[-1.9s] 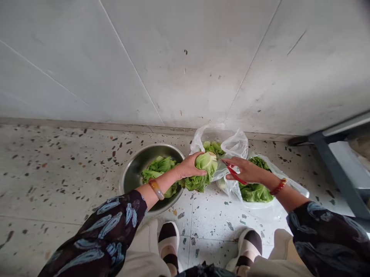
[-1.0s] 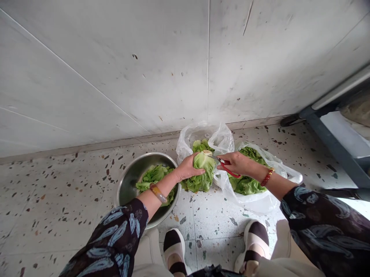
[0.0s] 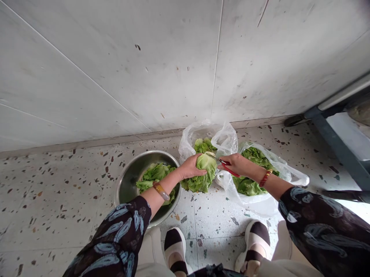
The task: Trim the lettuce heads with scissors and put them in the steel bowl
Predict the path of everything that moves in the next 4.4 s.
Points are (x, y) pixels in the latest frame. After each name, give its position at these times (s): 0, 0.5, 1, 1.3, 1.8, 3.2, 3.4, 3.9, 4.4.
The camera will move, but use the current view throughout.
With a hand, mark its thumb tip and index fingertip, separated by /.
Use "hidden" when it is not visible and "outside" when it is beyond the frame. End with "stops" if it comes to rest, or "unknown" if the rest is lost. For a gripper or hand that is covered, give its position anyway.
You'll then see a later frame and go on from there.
red-handled scissors: (225, 166) (224, 163) (224, 171) (222, 171) (222, 171) (234, 159) (241, 161) (259, 180) (256, 169)
green lettuce head: (202, 172) (202, 169) (200, 169) (201, 168) (203, 169) (199, 169) (196, 170) (197, 175) (190, 171)
left hand: (207, 173)/(206, 157) (205, 173)/(204, 153) (208, 165)/(198, 156) (210, 165)/(197, 153) (210, 165)/(199, 154) (192, 152)/(199, 158) (191, 154)/(197, 159) (197, 177)/(196, 156) (189, 169)/(188, 154)
right hand: (217, 166)/(224, 169) (214, 162)/(223, 166) (216, 171)/(222, 171) (212, 170)/(222, 171) (214, 169)/(221, 172) (224, 156)/(227, 154) (235, 164)/(236, 152) (260, 176)/(253, 169) (264, 172)/(261, 164)

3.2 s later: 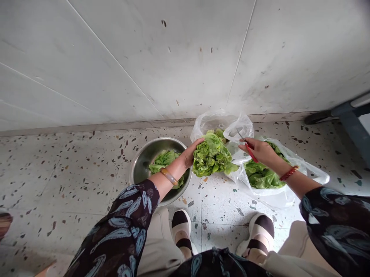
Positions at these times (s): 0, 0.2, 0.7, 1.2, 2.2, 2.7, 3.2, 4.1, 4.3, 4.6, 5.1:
red-handled scissors: (248, 149) (255, 153) (269, 174) (267, 164) (279, 162) stops
green lettuce head: (212, 155) (209, 156) (210, 161) (203, 156) (199, 180) (204, 171) (219, 176) (225, 158) (224, 158) (216, 151) (220, 152)
translucent plastic bag with lettuce scraps: (224, 132) (224, 132) (224, 132) (224, 132) (224, 132) (228, 160) (224, 160) (213, 159) stops
left hand: (207, 139)/(213, 145) (205, 140)/(211, 146) (210, 162)/(210, 143) (204, 154)/(201, 140) (202, 183)/(207, 168) (207, 177)/(213, 153) (222, 176)/(229, 153) (223, 167)/(245, 160) (228, 175)/(249, 181) (209, 156)/(215, 133) (222, 183)/(238, 182)
right hand: (238, 146)/(240, 145) (248, 155)/(250, 144) (271, 170)/(264, 163) (276, 166)/(274, 159) (225, 167)/(217, 158) (233, 203)/(229, 203) unknown

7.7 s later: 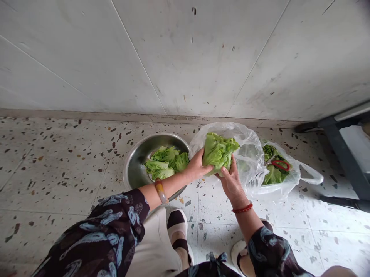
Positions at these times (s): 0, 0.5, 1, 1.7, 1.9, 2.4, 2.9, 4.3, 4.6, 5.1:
green lettuce head: (219, 152) (222, 154) (224, 155) (214, 152) (211, 155) (195, 144) (198, 146) (220, 154) (218, 155) (210, 156)
left hand: (216, 168)/(213, 148) (211, 156)/(210, 153) (203, 152)/(209, 156) (215, 170)/(209, 151) (208, 163)/(208, 154) (192, 145)/(195, 146) (195, 148)/(196, 148) (211, 156)/(215, 147) (213, 167)/(208, 146) (211, 172)/(210, 161)
right hand: (221, 167)/(230, 152) (231, 164)/(225, 157) (236, 165)/(227, 158) (213, 171)/(227, 153) (221, 167)/(227, 153) (220, 171)/(222, 159) (240, 157)/(234, 156) (216, 165)/(215, 157) (217, 169)/(211, 159) (220, 165)/(219, 155)

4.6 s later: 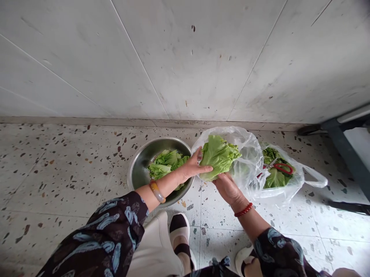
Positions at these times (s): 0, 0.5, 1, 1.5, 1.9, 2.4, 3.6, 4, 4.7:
green lettuce head: (219, 157) (211, 159) (214, 168) (207, 167) (209, 172) (207, 175) (194, 170) (195, 169) (205, 177)
left hand: (214, 169)/(209, 148) (212, 174)/(211, 163) (216, 184)/(215, 173) (208, 184)/(208, 174) (208, 189)/(209, 172) (204, 187)/(206, 166) (193, 185)/(195, 173) (193, 179)/(200, 167) (198, 192)/(200, 180)
right hand: (217, 171)/(213, 161) (221, 168)/(221, 158) (220, 159)/(220, 166) (268, 132)/(255, 143) (227, 156)/(221, 144) (255, 133)/(243, 147) (248, 140)/(239, 141) (225, 163)/(218, 141) (251, 135)/(247, 150)

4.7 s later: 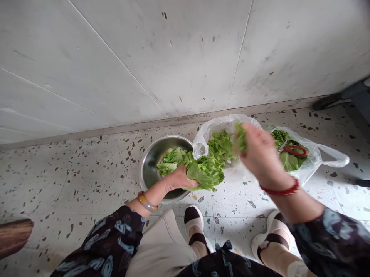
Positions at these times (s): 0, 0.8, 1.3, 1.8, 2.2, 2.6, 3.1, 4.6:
green lettuce head: (205, 172) (195, 159) (196, 150) (213, 161) (232, 149) (206, 153) (210, 151) (209, 153)
left hand: (199, 187)/(201, 175) (190, 157)/(206, 162) (188, 148)/(204, 152) (210, 152)/(226, 158) (193, 144)/(199, 145) (200, 152)/(205, 141) (190, 146)/(195, 143) unknown
right hand: (237, 124)/(238, 140) (225, 141)/(223, 143) (241, 139)/(224, 128) (217, 175)/(196, 164) (237, 151)/(226, 137) (211, 145)/(205, 137) (218, 147)/(212, 139) (220, 142)/(211, 142)

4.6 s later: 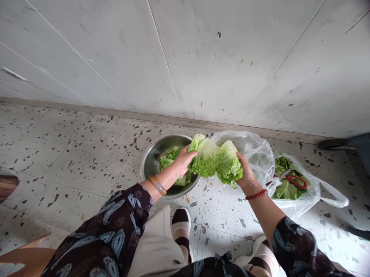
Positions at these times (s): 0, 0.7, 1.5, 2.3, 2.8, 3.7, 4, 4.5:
green lettuce head: (219, 159) (206, 157) (206, 158) (197, 156) (186, 148) (171, 153) stops
right hand: (235, 151)/(224, 149) (210, 161)/(214, 145) (216, 162)/(212, 149) (224, 153)/(223, 146) (196, 154)/(190, 142) (210, 162)/(206, 162) (234, 151)/(228, 145) (302, 163)/(293, 162)

